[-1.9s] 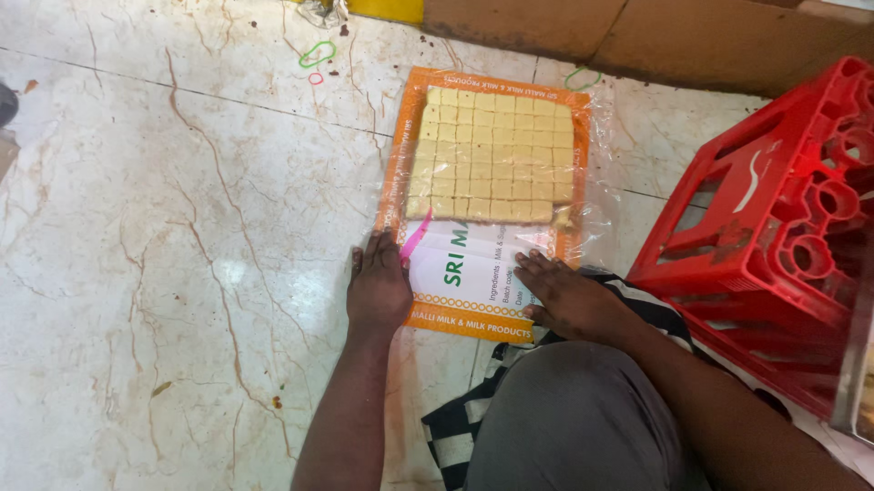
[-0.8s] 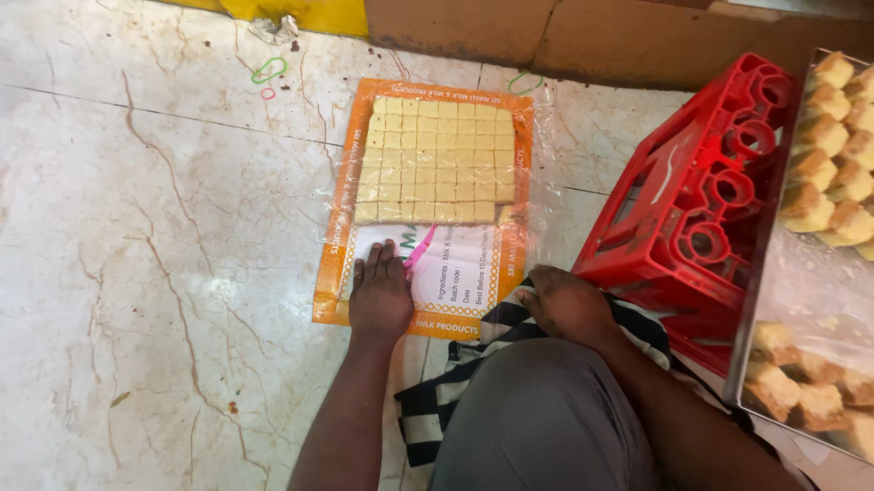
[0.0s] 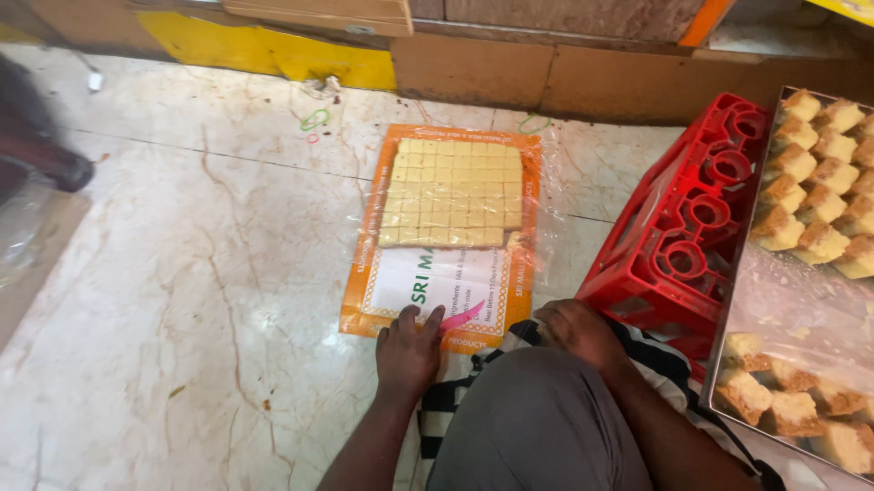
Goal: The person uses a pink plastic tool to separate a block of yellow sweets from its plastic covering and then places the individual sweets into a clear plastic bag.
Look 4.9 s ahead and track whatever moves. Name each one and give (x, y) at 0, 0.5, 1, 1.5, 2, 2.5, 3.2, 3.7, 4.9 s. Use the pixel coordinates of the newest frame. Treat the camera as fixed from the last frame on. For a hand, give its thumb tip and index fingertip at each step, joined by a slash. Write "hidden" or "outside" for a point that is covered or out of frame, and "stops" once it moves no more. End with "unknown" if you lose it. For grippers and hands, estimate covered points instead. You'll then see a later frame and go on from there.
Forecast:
pink plastic knife: (453, 322) (358, 396) (305, 326) (305, 273) (315, 275) (310, 295) (287, 306) (282, 299) (313, 293)
left hand: (441, 333)/(438, 310) (358, 404)/(348, 406) (291, 343)/(290, 336) (285, 279)/(291, 277) (296, 280)/(303, 277) (293, 305)/(298, 303) (275, 316)/(275, 317) (269, 315)/(274, 316) (300, 305)/(301, 304)
right hand: (543, 333)/(538, 313) (606, 343)/(608, 321) (544, 383)/(544, 357) (348, 291)/(338, 254) (350, 276)/(337, 255) (353, 274)/(340, 259) (335, 267)/(330, 258) (329, 260)/(331, 259) (331, 270)/(334, 265)

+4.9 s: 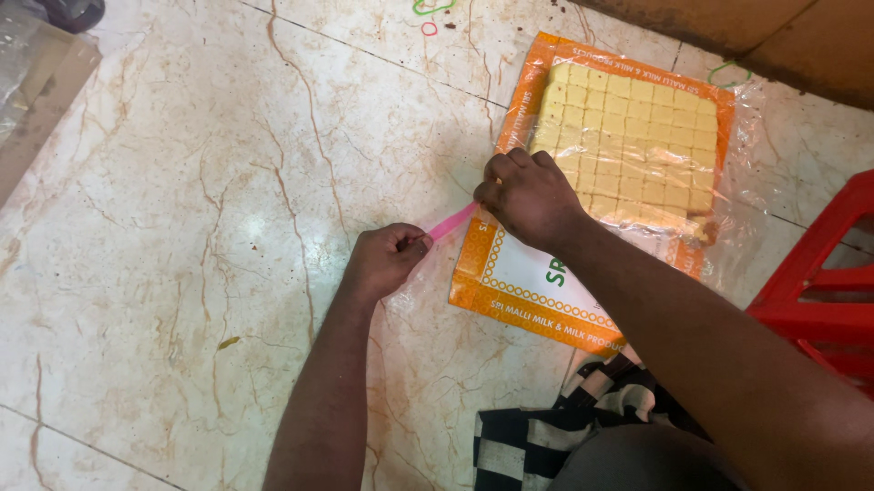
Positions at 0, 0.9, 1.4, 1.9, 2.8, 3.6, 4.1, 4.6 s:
pink plastic knife: (442, 228) (469, 229) (466, 279) (447, 255) (471, 247) (468, 271) (479, 272) (472, 265)
left hand: (428, 240)/(424, 237) (455, 234)/(450, 234) (451, 286)/(447, 288) (435, 269)/(433, 268) (457, 256)/(450, 257) (461, 283)/(455, 293) (471, 283)/(463, 292) (465, 273)/(458, 281)
right hand: (486, 209)/(486, 203) (485, 212)/(484, 213) (481, 216)/(475, 203) (521, 218)/(512, 202) (525, 226)/(497, 213) (508, 237)/(493, 220) (504, 232)/(491, 229) (507, 228)/(501, 225)

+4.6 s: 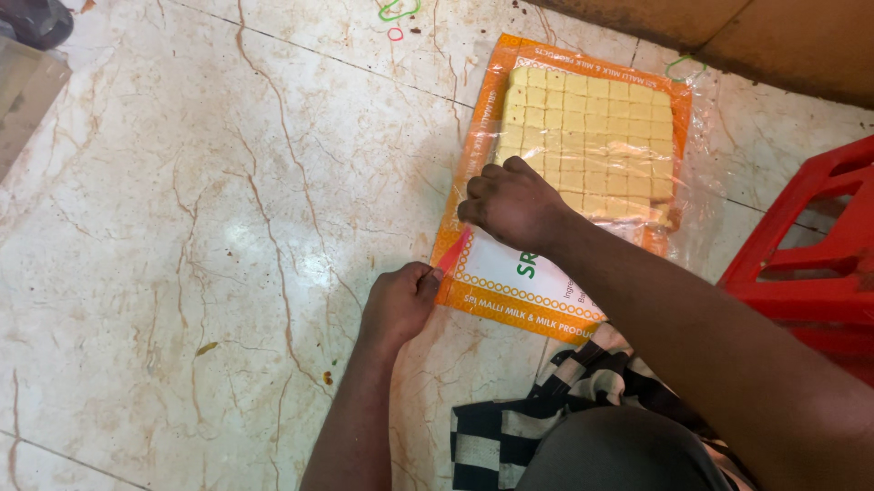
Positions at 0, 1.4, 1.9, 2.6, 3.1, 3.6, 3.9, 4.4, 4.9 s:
pink plastic knife: (448, 261) (460, 264) (467, 239) (495, 314) (472, 275) (458, 273) (467, 270) (494, 238) (501, 249)
left hand: (441, 269)/(435, 277) (456, 283)/(457, 283) (447, 247)/(448, 247) (475, 323)/(467, 328) (457, 295)/(453, 301) (449, 297)/(447, 300) (460, 290)/(457, 290) (486, 241)/(479, 243) (492, 257)/(481, 261)
right hand: (480, 223)/(474, 221) (475, 219)/(476, 212) (504, 228)/(482, 215) (503, 233)/(472, 220) (498, 232)/(464, 218) (496, 222)/(508, 223) (503, 214)/(506, 206) (510, 231)/(507, 225) (532, 241)/(517, 228)

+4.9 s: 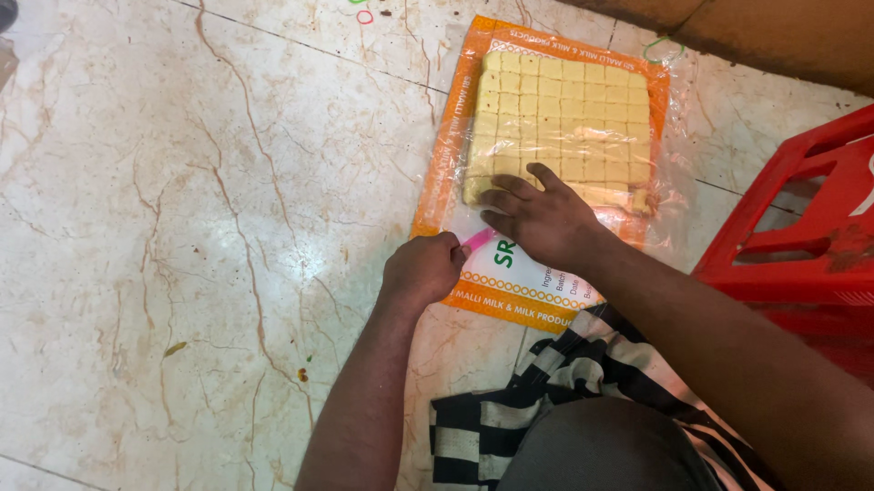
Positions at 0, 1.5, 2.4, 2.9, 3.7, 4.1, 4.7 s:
pink plastic knife: (475, 241) (457, 258) (496, 253) (511, 321) (477, 291) (474, 292) (480, 286)
left hand: (465, 250)/(455, 254) (451, 284)/(446, 282) (490, 259)/(479, 263) (500, 337)/(492, 344) (473, 313)/(469, 315) (467, 316)/(461, 314) (475, 310)/(473, 310)
right hand: (505, 232)/(490, 219) (511, 214)/(515, 210) (515, 242)/(498, 235) (518, 232)/(498, 211) (528, 221)/(529, 217) (502, 252)/(499, 217) (519, 212)/(522, 218)

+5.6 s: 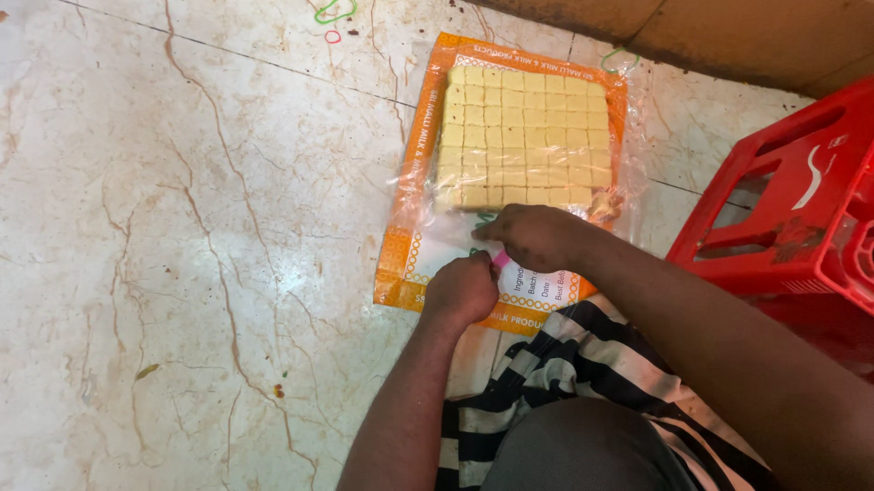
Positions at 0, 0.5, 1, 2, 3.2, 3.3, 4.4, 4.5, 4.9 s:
pink plastic knife: (500, 259) (528, 345) (495, 315) (511, 263) (511, 316) (507, 314) (543, 280) (545, 281) (524, 288)
clear plastic covering: (520, 168) (522, 174) (513, 176) (525, 164) (523, 190) (521, 192) (520, 191) (518, 191) (510, 192)
left hand: (493, 270)/(485, 272) (512, 366)/(505, 367) (489, 335)/(481, 340) (510, 281)/(500, 287) (506, 341)/(498, 346) (504, 339)/(495, 342) (538, 301)/(527, 300) (539, 300)/(528, 298) (519, 308)/(503, 298)
right hand: (511, 245)/(478, 235) (499, 261)/(473, 240) (496, 253)/(499, 232) (533, 236)/(532, 229) (545, 265)/(543, 242) (545, 289)/(543, 255) (646, 205)/(642, 193) (639, 226)/(645, 209) (611, 255)/(655, 217)

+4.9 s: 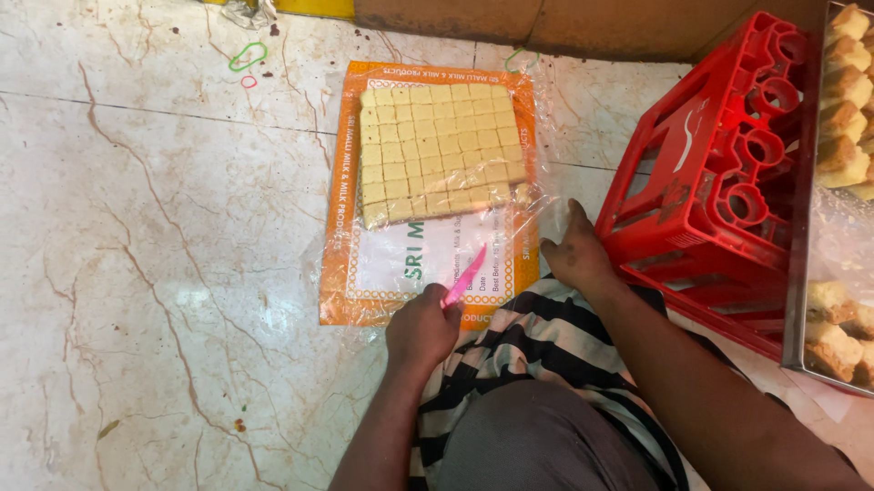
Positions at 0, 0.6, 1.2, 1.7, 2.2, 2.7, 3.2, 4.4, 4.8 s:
pink plastic knife: (460, 285) (443, 286) (436, 286) (446, 285) (489, 268) (537, 315) (483, 312) (481, 312) (401, 308)
left hand: (457, 305)/(443, 298) (439, 315)/(426, 308) (438, 309)/(426, 316) (447, 306)/(434, 310) (490, 281)/(491, 288) (525, 334)/(522, 337) (478, 331)/(479, 339) (479, 332)/(481, 330) (421, 320)/(409, 314)
right hand: (544, 242)/(576, 200) (546, 243)/(567, 223) (553, 234)/(554, 229) (552, 234)/(567, 221) (514, 253)/(487, 229) (510, 258)/(464, 249) (497, 279)/(489, 245) (505, 248)/(506, 242) (504, 251)/(508, 242)

